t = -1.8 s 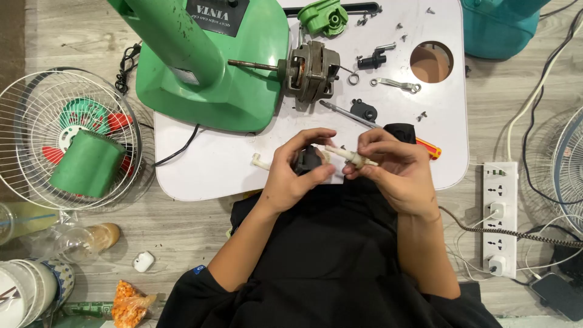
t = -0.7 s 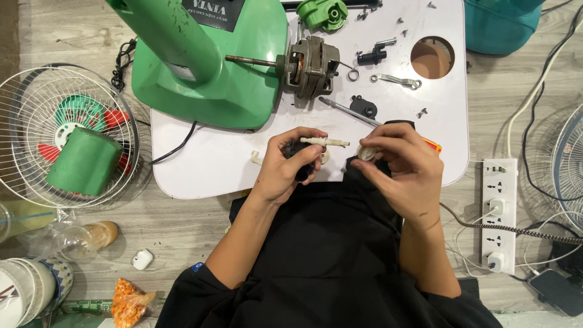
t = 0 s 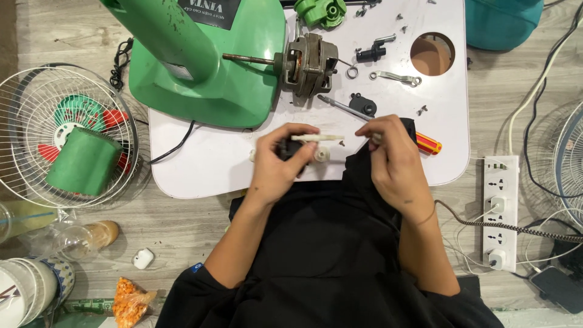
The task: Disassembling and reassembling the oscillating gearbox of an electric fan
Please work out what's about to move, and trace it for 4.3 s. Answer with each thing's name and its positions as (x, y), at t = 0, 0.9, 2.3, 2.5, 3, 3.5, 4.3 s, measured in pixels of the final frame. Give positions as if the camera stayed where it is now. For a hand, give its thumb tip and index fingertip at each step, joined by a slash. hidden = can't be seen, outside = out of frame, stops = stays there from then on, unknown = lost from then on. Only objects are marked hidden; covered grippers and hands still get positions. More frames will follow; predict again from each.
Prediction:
black gearbox housing: (291, 150) (292, 159) (308, 167) (313, 166) (312, 164) (300, 158) (299, 167)
white plastic shaft: (317, 138) (316, 151) (336, 156) (330, 157) (337, 161) (344, 154) (340, 175)
white round clutch gear: (375, 138) hidden (351, 139) stops
cream flat gear: (322, 155) hidden (321, 155) (321, 154) (325, 154) (322, 151) (326, 170)
left hand: (315, 143)/(316, 131) (321, 156)/(319, 144) (313, 176)/(317, 146) (319, 173)/(318, 148) (327, 158)/(326, 146) (326, 164)/(322, 140) (332, 186)/(327, 161)
right hand: (385, 144)/(361, 132) (320, 161)/(324, 140) (338, 158)/(333, 149) (336, 158)/(332, 151) (346, 168)/(342, 159) (346, 154)/(343, 150) (345, 172)/(343, 173)

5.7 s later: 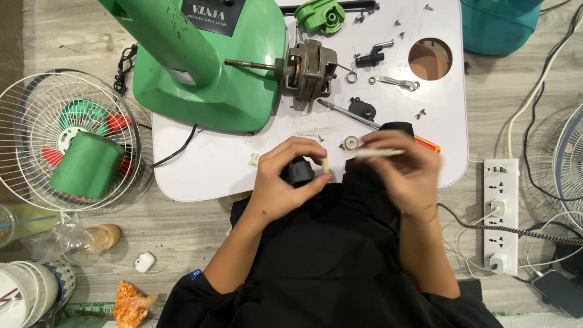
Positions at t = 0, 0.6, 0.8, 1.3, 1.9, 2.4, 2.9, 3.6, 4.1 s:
black gearbox housing: (297, 171) (316, 169) (314, 168) (298, 160) (294, 155) (302, 154) (307, 158) stops
white plastic shaft: (378, 153) (380, 144) (381, 144) (372, 140) (364, 140) stops
cream flat gear: (326, 165) (327, 162) (327, 161) (322, 156) (319, 155) (308, 156) (309, 154) stops
left hand: (333, 173)/(326, 155) (332, 170)/(331, 156) (329, 167)/(329, 155) (314, 155)/(315, 145) (280, 139)/(303, 119) (290, 137)/(310, 126) (299, 142)/(318, 130) (301, 151)/(320, 134) (304, 155)/(321, 135)
right hand: (366, 159)/(369, 149) (367, 147)/(367, 143) (373, 149)/(371, 140) (368, 147)/(372, 140) (321, 167)/(319, 157) (312, 162)/(309, 159) (313, 157)/(315, 153) (371, 146)/(371, 135) (365, 149)/(370, 140)

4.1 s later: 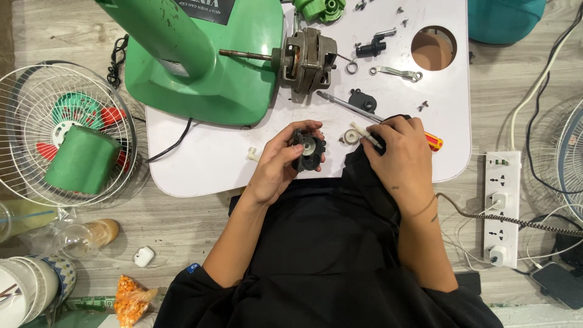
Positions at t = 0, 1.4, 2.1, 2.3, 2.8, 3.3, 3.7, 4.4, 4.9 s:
black gearbox housing: (308, 151) (308, 164) (320, 163) (322, 163) (321, 161) (322, 163) (316, 157) (313, 164) (317, 168)
white plastic shaft: (366, 135) (372, 132) (339, 177) (339, 174) (344, 171) (351, 170) (380, 161) (342, 178) (322, 174)
cream flat gear: (308, 146) (309, 159) (321, 157) (323, 157) (320, 157) (317, 157) (314, 157) (313, 158) (316, 162)
left hand: (301, 149)/(319, 128) (294, 161)/(324, 143) (314, 163)/(332, 136) (319, 166)/(334, 135) (324, 176)/(323, 131) (329, 179)/(327, 143) (321, 174)/(318, 136) (310, 185)/(313, 145) (319, 183)/(318, 150)
right hand: (365, 142)/(370, 132) (369, 134)/(372, 127) (342, 170)/(338, 167) (337, 166)/(332, 164) (342, 168)/(337, 161) (343, 169)/(345, 161) (369, 157)/(363, 153) (343, 176)/(337, 173) (334, 170)/(331, 173)

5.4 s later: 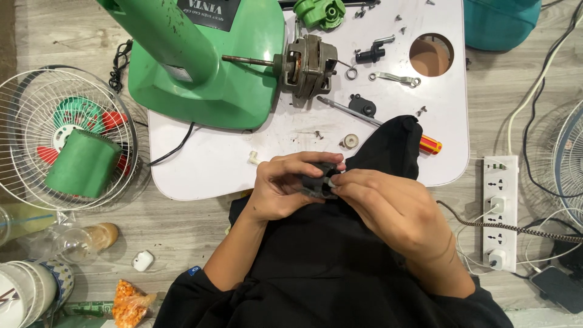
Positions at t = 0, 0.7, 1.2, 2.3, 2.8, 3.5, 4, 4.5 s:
black gearbox housing: (318, 181) (320, 184) (319, 184) (323, 172) (311, 173) (306, 174) stops
white plastic shaft: (332, 183) (337, 186) (343, 187) (337, 183) (326, 184) (322, 184) (314, 181) (308, 189)
left hand: (328, 202)/(323, 176) (331, 206)/(324, 180) (329, 205)/(322, 180) (326, 186)/(335, 148) (316, 183)/(325, 152) (314, 195)/(318, 154) (307, 198)/(312, 150) (296, 204)/(319, 154)
right hand: (337, 181)/(334, 187) (347, 183)/(340, 190) (344, 185)/(349, 181) (338, 183)/(331, 176) (323, 186)/(319, 178) (317, 187)/(317, 179) (320, 188)/(314, 176) (358, 143)/(356, 127)

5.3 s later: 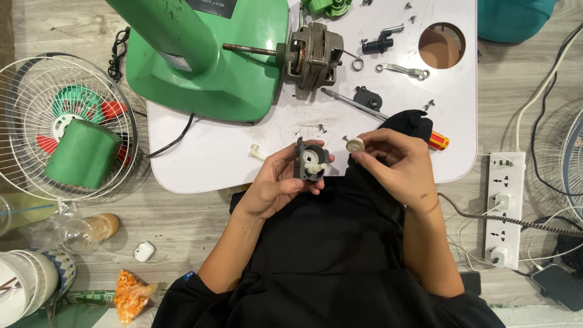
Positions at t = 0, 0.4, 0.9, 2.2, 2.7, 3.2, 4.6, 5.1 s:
black gearbox housing: (310, 163) (314, 165) (313, 167) (311, 143) (315, 135) stops
white plastic shaft: (316, 169) (328, 172) (332, 173) (354, 156) (359, 149) (368, 165) (332, 166) (347, 165)
white round clutch gear: (355, 146) (357, 163) (359, 159) hidden (350, 151) (335, 168) (330, 166) (351, 166)
cream flat gear: (311, 159) (316, 162) hidden (339, 140) stops
left hand: (299, 186)/(322, 145) (315, 193)/(324, 147) (322, 193)/(321, 145) (324, 166)/(304, 113) (343, 166)/(343, 141) (344, 172)/(346, 157) (324, 176)/(322, 146) (346, 175)/(345, 149)
right hand: (354, 156)/(358, 142) (353, 176)/(371, 161) (343, 182)/(338, 163) (356, 158)/(352, 148) (366, 150)/(356, 143) (382, 162)/(371, 155) (341, 172)/(338, 161) (364, 169)/(361, 163)

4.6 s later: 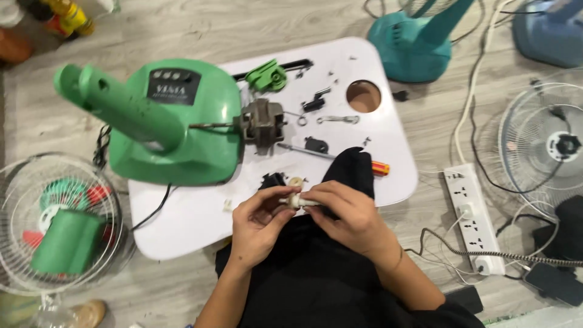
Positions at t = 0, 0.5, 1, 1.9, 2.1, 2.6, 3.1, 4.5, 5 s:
black gearbox housing: (272, 181) (272, 181) (272, 181) (272, 181) (272, 181) (286, 181) (282, 181) (274, 174) (274, 174)
white plastic shaft: (299, 201) (309, 199) (305, 200) (308, 197) (306, 189) (342, 173) hidden (315, 161) (317, 160)
white round clutch gear: (295, 201) (310, 199) (309, 200) (311, 197) (308, 189) (341, 172) hidden (315, 161) (315, 159)
cream flat gear: (295, 182) (295, 182) (295, 182) (295, 182) (295, 182) (295, 182) (295, 182) (305, 187) (309, 189)
black cloth: (351, 173) (351, 173) (351, 173) (351, 173) (351, 173) (351, 173) (351, 173) (351, 173) (349, 188)
left hand: (295, 211)/(289, 186) (311, 207)/(307, 186) (310, 209)/(298, 185) (321, 202)/(312, 186) (319, 194)/(312, 182) (298, 199)/(283, 162) (285, 198)/(274, 158) (309, 197)/(307, 177) (312, 200)/(316, 178)
right hand: (305, 205)/(301, 196) (320, 200)/(316, 196) (322, 198)/(322, 195) (323, 192)/(314, 190) (321, 191)/(316, 178) (351, 176)/(350, 167) (310, 191)/(311, 169) (320, 169)/(323, 150) (361, 171)/(366, 167)

